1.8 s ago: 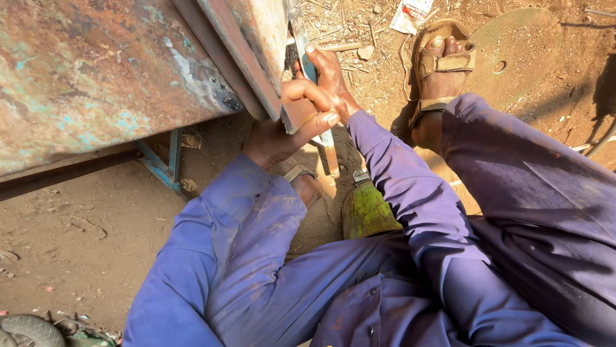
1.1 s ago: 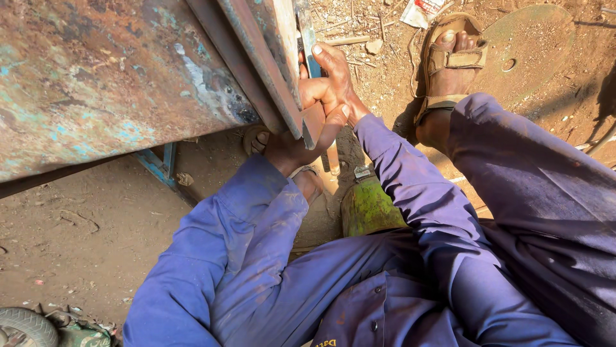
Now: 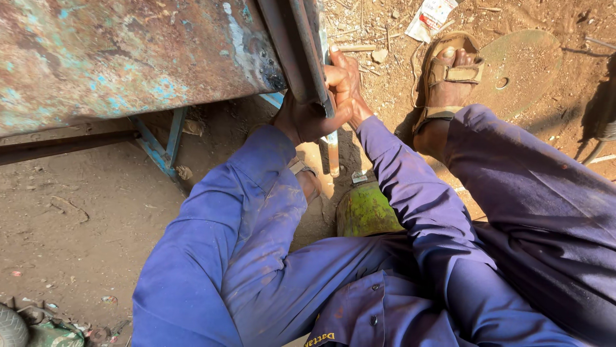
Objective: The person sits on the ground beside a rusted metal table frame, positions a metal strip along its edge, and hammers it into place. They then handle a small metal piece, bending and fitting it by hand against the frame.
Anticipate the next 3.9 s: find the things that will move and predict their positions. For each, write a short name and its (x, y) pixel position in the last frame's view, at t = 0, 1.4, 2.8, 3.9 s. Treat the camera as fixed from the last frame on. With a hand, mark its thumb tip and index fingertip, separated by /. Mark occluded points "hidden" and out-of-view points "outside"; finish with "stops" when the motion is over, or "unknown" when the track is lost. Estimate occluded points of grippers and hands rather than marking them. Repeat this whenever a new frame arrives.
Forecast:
dark angle-iron frame with welded legs: (303, 53) (310, 50) (323, 25) outside
left hand: (347, 105)/(332, 103) (348, 113)/(342, 91) (398, 306)/(396, 284) (396, 319)/(395, 293)
right hand: (334, 40)/(334, 64) (333, 52)/(325, 59) (336, 93)/(335, 106) (336, 105)/(326, 109)

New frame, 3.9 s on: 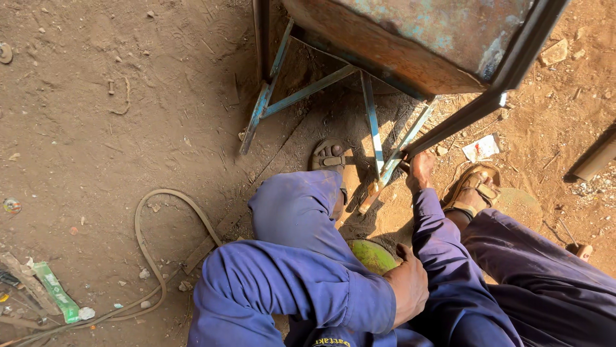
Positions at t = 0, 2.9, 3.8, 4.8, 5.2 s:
dark angle-iron frame with welded legs: (501, 92) hidden hidden outside outside
rusty angle-iron frame with welded legs: (262, 39) hidden hidden outside outside

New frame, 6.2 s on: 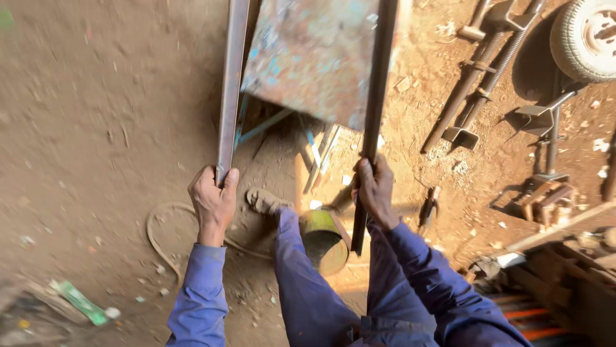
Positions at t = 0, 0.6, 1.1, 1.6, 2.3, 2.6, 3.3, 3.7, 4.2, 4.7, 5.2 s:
dark angle-iron frame with welded legs: (377, 92) (375, 80) (370, 102) (365, 121) (351, 131) (351, 131) (351, 131) (351, 131) (359, 138) (369, 144) (369, 145)
rusty angle-iron frame with welded legs: (232, 82) (265, 18) hidden hidden (208, 92) (208, 92) (208, 92) (208, 92) (210, 94) (208, 106) (223, 106)
left hand: (236, 170)/(222, 180) (263, 45)/(254, 51) unknown
right hand: (363, 160)/(359, 158) (380, 75)/(379, 78) unknown

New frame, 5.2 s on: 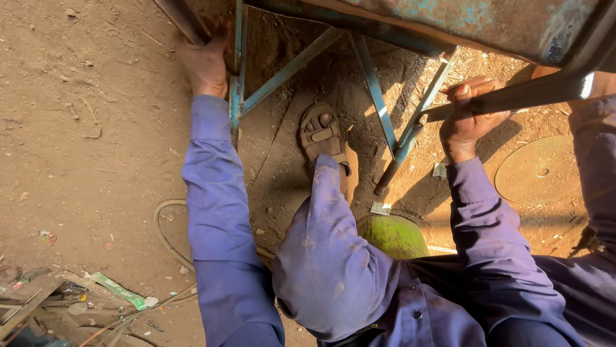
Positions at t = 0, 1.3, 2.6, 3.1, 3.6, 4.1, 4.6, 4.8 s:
dark angle-iron frame with welded legs: (568, 82) (559, 104) (540, 112) (522, 109) (527, 98) stops
rusty angle-iron frame with welded legs: (183, 19) (195, 34) (215, 51) (209, 45) (223, 40) (233, 49) (231, 40) (257, 34)
left hand: (226, 24)/(217, 40) (213, 25)/(200, 40) (199, 37)/(199, 51) (192, 33)/(186, 41) (191, 31)/(185, 38) (181, 44)/(185, 61) (178, 32)/(181, 43) (191, 20)/(155, 21)
right hand: (466, 84)/(469, 97) (441, 107)/(446, 114) (436, 116)/(437, 119) (450, 127)/(441, 118) (434, 80)/(408, 86) (430, 97)/(409, 106) (429, 98)/(409, 109) (427, 85)/(405, 97)

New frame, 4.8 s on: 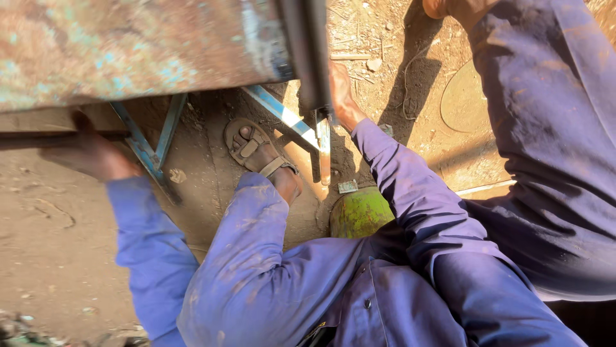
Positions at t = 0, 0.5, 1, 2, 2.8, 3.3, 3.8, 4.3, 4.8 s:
dark angle-iron frame with welded legs: (310, 58) (357, 71) (472, 66) (340, 66) (401, 79) (423, 77) (317, 53) outside outside
left hand: (69, 108)/(40, 123) (343, 119)/(340, 95) (367, 118)/(346, 107) (355, 104)/(345, 103) (346, 122)/(330, 104) (373, 105)/(347, 108) (353, 95)/(332, 102) (341, 79)/(328, 82) (341, 69)/(330, 74)
right hand: (326, 60)/(313, 79) (332, 65)/(320, 82) (342, 58)/(325, 76) (334, 68)/(320, 83) (341, 79)/(331, 92) (343, 80)/(335, 93) (352, 29)/(344, 43) outside (569, 226)/(569, 221)

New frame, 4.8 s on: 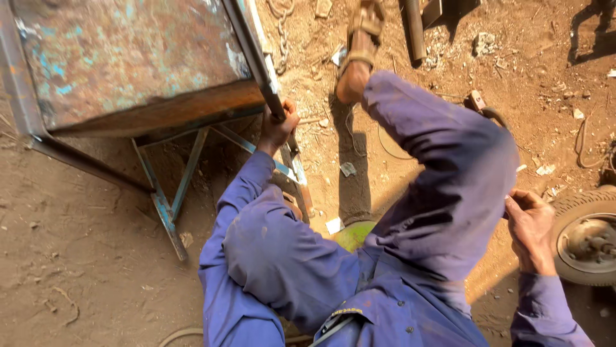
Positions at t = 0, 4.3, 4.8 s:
dark angle-iron frame with welded legs: (252, 53) (279, 91) (275, 85)
left hand: (299, 114)/(292, 117) (307, 127)/(302, 132) (307, 126)/(298, 122)

